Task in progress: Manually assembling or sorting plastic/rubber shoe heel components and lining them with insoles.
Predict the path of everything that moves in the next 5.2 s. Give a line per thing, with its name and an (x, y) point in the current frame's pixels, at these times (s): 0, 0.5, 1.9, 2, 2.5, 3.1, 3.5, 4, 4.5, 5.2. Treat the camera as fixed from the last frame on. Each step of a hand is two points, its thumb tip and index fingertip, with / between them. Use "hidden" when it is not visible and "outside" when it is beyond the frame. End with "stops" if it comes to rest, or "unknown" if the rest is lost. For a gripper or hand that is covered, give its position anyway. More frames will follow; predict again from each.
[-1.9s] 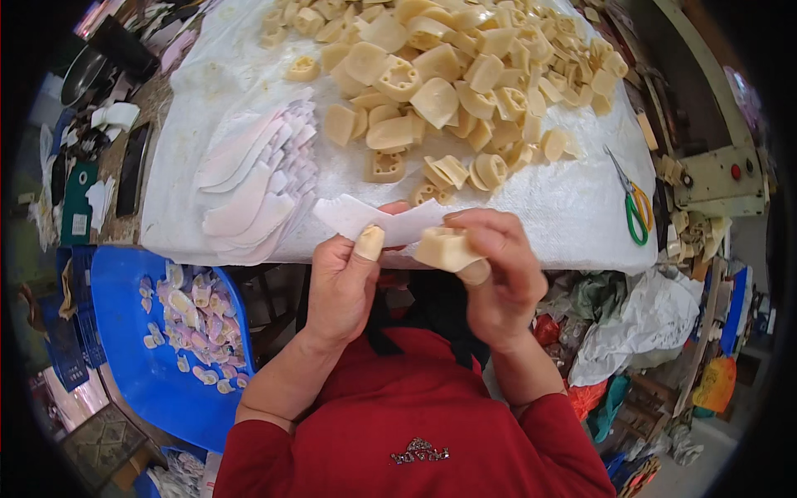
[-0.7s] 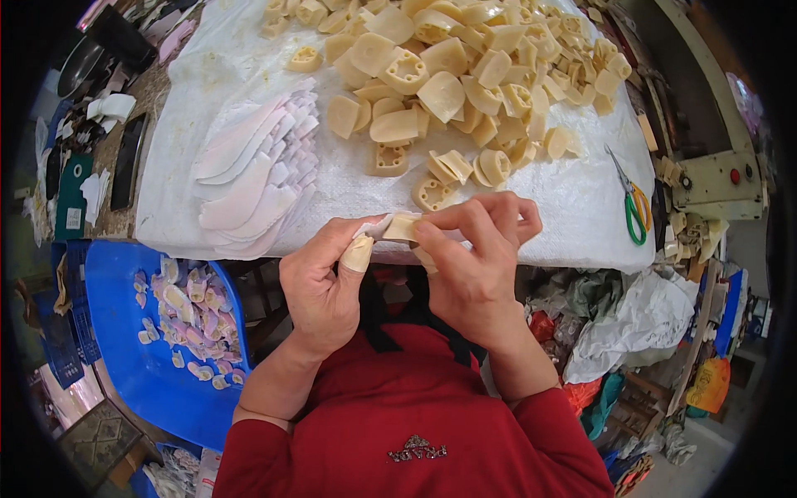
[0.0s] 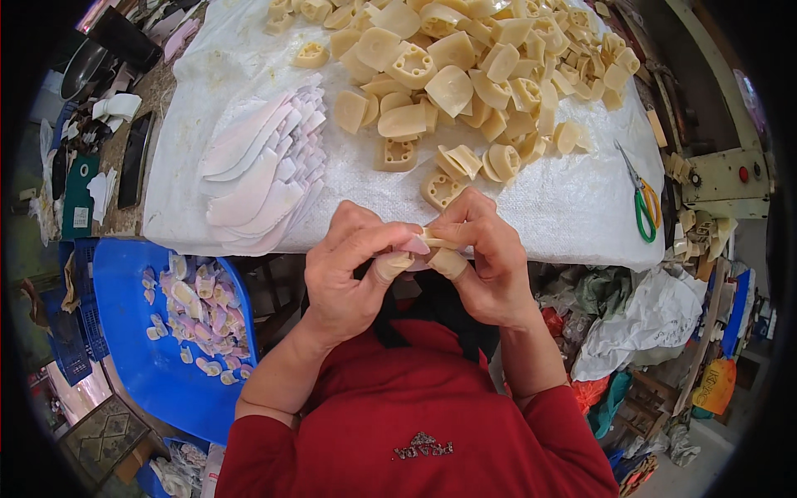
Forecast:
beige plastic heel block: (430, 239) hidden (418, 243) (419, 246) (437, 249) (436, 242) (438, 240) (430, 264) (439, 285) (409, 239)
pink curved cover strip: (417, 247) hidden (436, 250) (439, 255) (437, 238) (417, 243) (455, 250) (418, 246) (414, 265) (397, 233)
left hand: (412, 252)/(411, 232) (428, 269)/(417, 263) (403, 256)/(399, 255) (404, 258)/(398, 257) (422, 255)/(411, 244) (435, 246)/(424, 237) (431, 250)/(428, 247) (416, 256)/(440, 202) (422, 282)/(420, 196) (402, 240)/(395, 185)
right hand: (432, 259)/(434, 246) (433, 272)/(420, 262) (450, 241)/(435, 218) (454, 238)/(438, 215) (437, 226)/(431, 186) (437, 241)/(444, 230) (470, 235)/(453, 213) (434, 285)/(447, 223) (421, 248)/(407, 247) (427, 255)/(402, 213)

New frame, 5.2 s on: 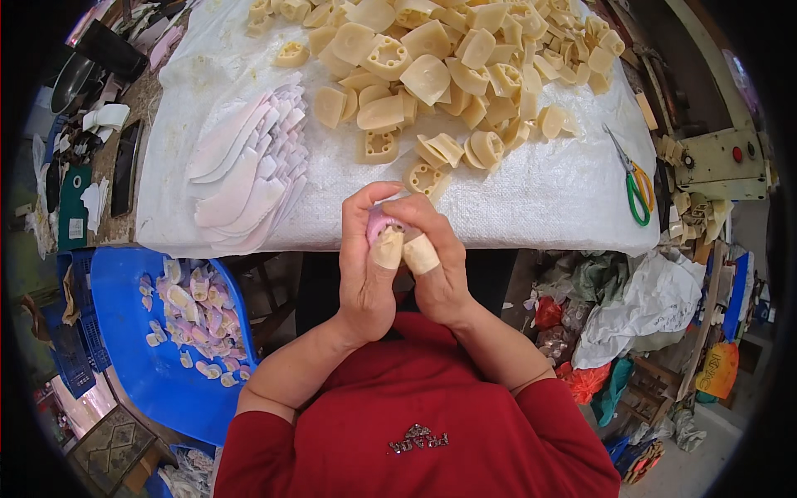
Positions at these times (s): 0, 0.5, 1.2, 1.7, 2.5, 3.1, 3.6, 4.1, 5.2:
beige plastic heel block: (391, 229) (400, 223) (410, 235) (414, 235) (202, 277) hidden hidden hidden hidden
pink curved cover strip: (379, 224) (388, 218) (404, 254) (419, 254) (201, 259) hidden hidden hidden hidden
pink curved cover strip: hidden hidden hidden hidden hidden hidden (318, 99) (415, 192) (381, 178)
beige plastic heel block: (487, 148) (487, 148) (487, 148) (487, 148) (487, 148) (487, 148) (484, 147) (481, 146) (511, 210)
left hand: (384, 231)/(376, 177) (392, 274)/(373, 172) (402, 253)/(411, 200) (431, 240)/(408, 208) (220, 271)/(185, 259) (223, 238)/(206, 218) (272, 218)/(236, 178) (395, 203)/(436, 176) (370, 180)/(395, 162)
right hand: (409, 245)/(383, 204) (396, 238)/(408, 205) (421, 208)/(425, 216) (427, 207)/(410, 200) (333, 159)/(320, 126) (273, 120)/(240, 118) (357, 125)/(341, 104) (499, 177)/(486, 140) (517, 218)/(521, 191)

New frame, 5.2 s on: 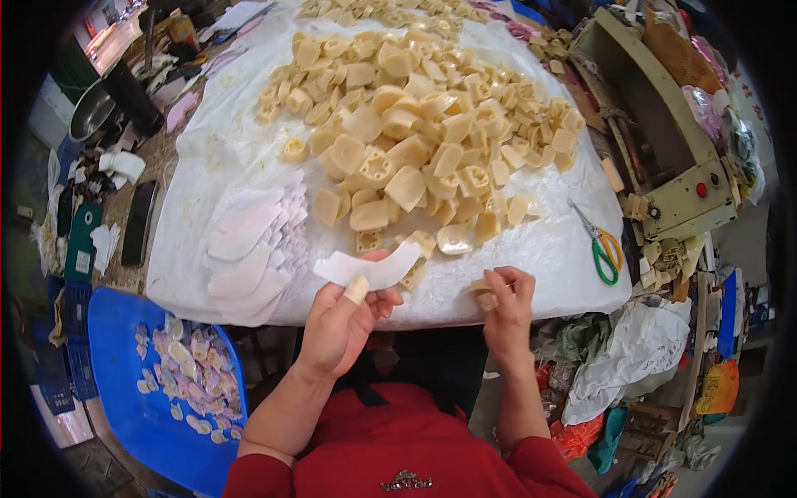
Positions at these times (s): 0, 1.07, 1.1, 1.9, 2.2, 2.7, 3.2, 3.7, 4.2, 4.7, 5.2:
pink curved cover strip: (369, 269) (345, 292) (346, 291) (370, 298) (382, 308) (395, 305) (409, 303) (402, 320) (395, 335) (380, 310) (385, 317)
beige plastic heel block: (482, 289) (385, 308) (386, 306) (388, 292) (400, 310) (383, 314) (384, 325) (398, 311) (403, 339) (396, 317) (399, 317)
left hand: (360, 271)/(381, 254) (350, 302)/(378, 289) (350, 302)/(377, 290) (372, 311)/(375, 287) (382, 310)/(380, 301) (382, 315)/(380, 316) (385, 334)/(382, 337) (386, 332)/(386, 324) (389, 339)/(381, 345) (389, 314)/(381, 304) (396, 310)/(385, 307)
right hand: (488, 295)/(490, 272) (393, 302)/(400, 294) (394, 301)/(401, 291) (403, 303)/(398, 288) (407, 323)/(400, 307) (408, 321)/(390, 306) (426, 304)/(412, 296) (417, 312)/(393, 302) (406, 337)/(397, 303) (404, 310)/(399, 301) (396, 312)/(410, 306)

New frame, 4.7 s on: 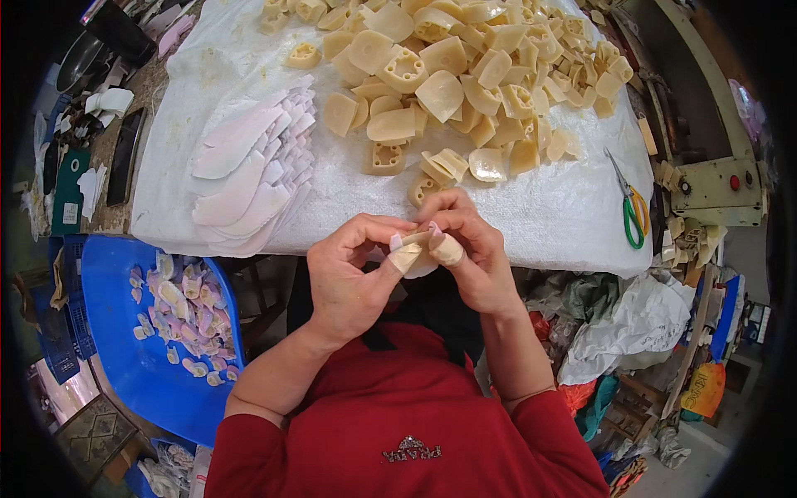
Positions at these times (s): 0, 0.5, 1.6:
pink curved cover strip: (398, 242) (404, 250) (412, 252)
beige plastic heel block: (418, 251) (421, 252) (418, 272)
left hand: (410, 247)/(400, 235) (418, 243)/(405, 238) (382, 256)/(414, 212)
right hand: (429, 244)/(422, 232) (418, 246)/(435, 240) (432, 237)/(403, 227)

